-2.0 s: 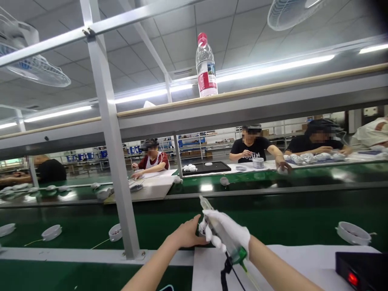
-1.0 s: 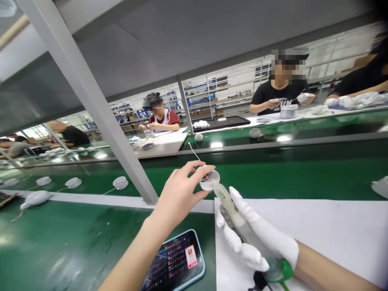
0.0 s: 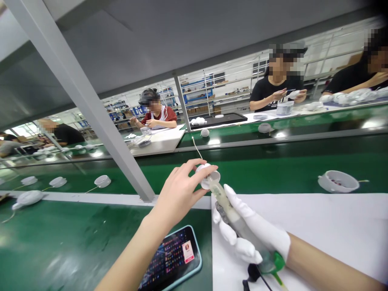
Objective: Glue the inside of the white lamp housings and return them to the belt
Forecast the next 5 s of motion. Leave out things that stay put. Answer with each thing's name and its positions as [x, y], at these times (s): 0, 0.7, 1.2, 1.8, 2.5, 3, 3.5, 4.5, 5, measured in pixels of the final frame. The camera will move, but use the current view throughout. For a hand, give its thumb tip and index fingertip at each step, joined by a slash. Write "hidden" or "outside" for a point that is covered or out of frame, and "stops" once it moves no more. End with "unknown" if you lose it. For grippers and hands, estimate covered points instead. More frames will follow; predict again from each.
glue dispenser syringe: [241, 225] [243, 215] [260, 195] [251, 200] [226, 247] [226, 251] [226, 251] [249, 210] [251, 187]
white lamp housing: [209, 176] [196, 172] [81, 180] stops
white lamp housing: [338, 182] [338, 182] [338, 182] [208, 173] [165, 223] [170, 225] [168, 227] [188, 173] [188, 173]
left hand: [206, 185]/[215, 170] [195, 180]/[190, 170] unknown
right hand: [227, 189]/[212, 219] [222, 187]/[210, 210] [245, 162]/[237, 188] [239, 175]/[229, 206] [213, 218]/[206, 263] [208, 227]/[203, 268] [209, 229]/[205, 270] [234, 180]/[223, 211] [285, 153]/[255, 157]

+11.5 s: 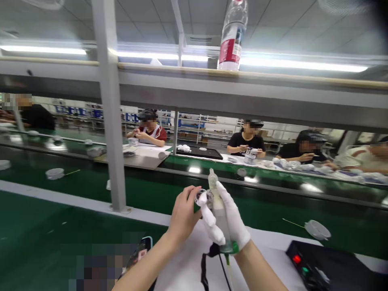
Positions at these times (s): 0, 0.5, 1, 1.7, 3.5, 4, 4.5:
glue dispenser syringe: [219, 210] [192, 243] [185, 254] [186, 255] [224, 216] [220, 219] [219, 221]
white lamp housing: [202, 196] [171, 209] [171, 211] [171, 209] [166, 189] stops
white lamp housing: [317, 230] [317, 230] [317, 230] [317, 230] hidden [210, 190] [209, 188]
left hand: [192, 205]/[195, 189] [167, 213]/[170, 199] [168, 215]/[173, 203] [165, 215]/[174, 204] unknown
right hand: [213, 184]/[198, 200] [187, 215]/[172, 240] [176, 229]/[165, 256] [173, 234]/[165, 257] [221, 196]/[205, 208] [211, 202]/[203, 212] [213, 202]/[204, 214]

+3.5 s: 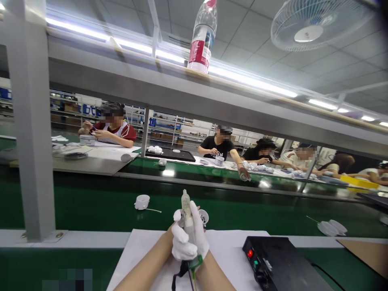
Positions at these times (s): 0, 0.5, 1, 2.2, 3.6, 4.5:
glue dispenser syringe: [189, 226] [184, 231] [184, 233] [186, 235] [183, 237] [183, 238]
white lamp housing: hidden [178, 198] [176, 196] [179, 198] [157, 212] [157, 212]
right hand: [188, 204]/[169, 221] [177, 212]/[166, 227] [179, 212]/[168, 227] [183, 208]/[174, 226] [179, 213]/[168, 229] [180, 213]/[168, 229]

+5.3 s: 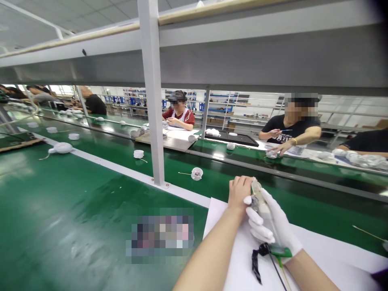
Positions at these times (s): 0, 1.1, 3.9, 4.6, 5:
white lamp housing: hidden hidden [257, 199] [262, 175] [267, 177]
left hand: [255, 185]/[255, 184] [255, 185]/[255, 184] [253, 196]/[258, 194] [247, 183]/[246, 170] [250, 185]/[252, 171]
right hand: [259, 191]/[247, 201] [259, 190]/[247, 201] [258, 189]/[244, 199] [255, 188]/[245, 201] [249, 190]/[241, 199]

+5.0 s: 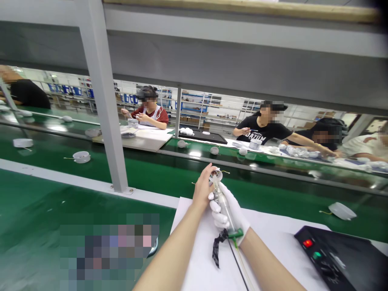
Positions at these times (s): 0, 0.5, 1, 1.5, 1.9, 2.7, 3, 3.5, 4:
white lamp housing: [215, 175] [217, 176] [215, 175] [211, 185] [178, 179] stops
white lamp housing: [237, 194] [237, 194] [237, 194] [237, 194] [237, 194] [210, 169] [215, 175] stops
left hand: [216, 183]/[217, 169] [217, 181]/[218, 169] [216, 181]/[215, 168] [211, 188]/[212, 181] [195, 181]/[192, 165] [209, 176]/[209, 162] [211, 181]/[216, 168] stops
right hand: [214, 187]/[206, 197] [213, 187]/[207, 196] [216, 185]/[209, 198] [220, 184]/[212, 196] [230, 184]/[220, 193] [221, 184]/[211, 197] [219, 184]/[212, 197] [214, 188]/[208, 198] [218, 184]/[210, 198]

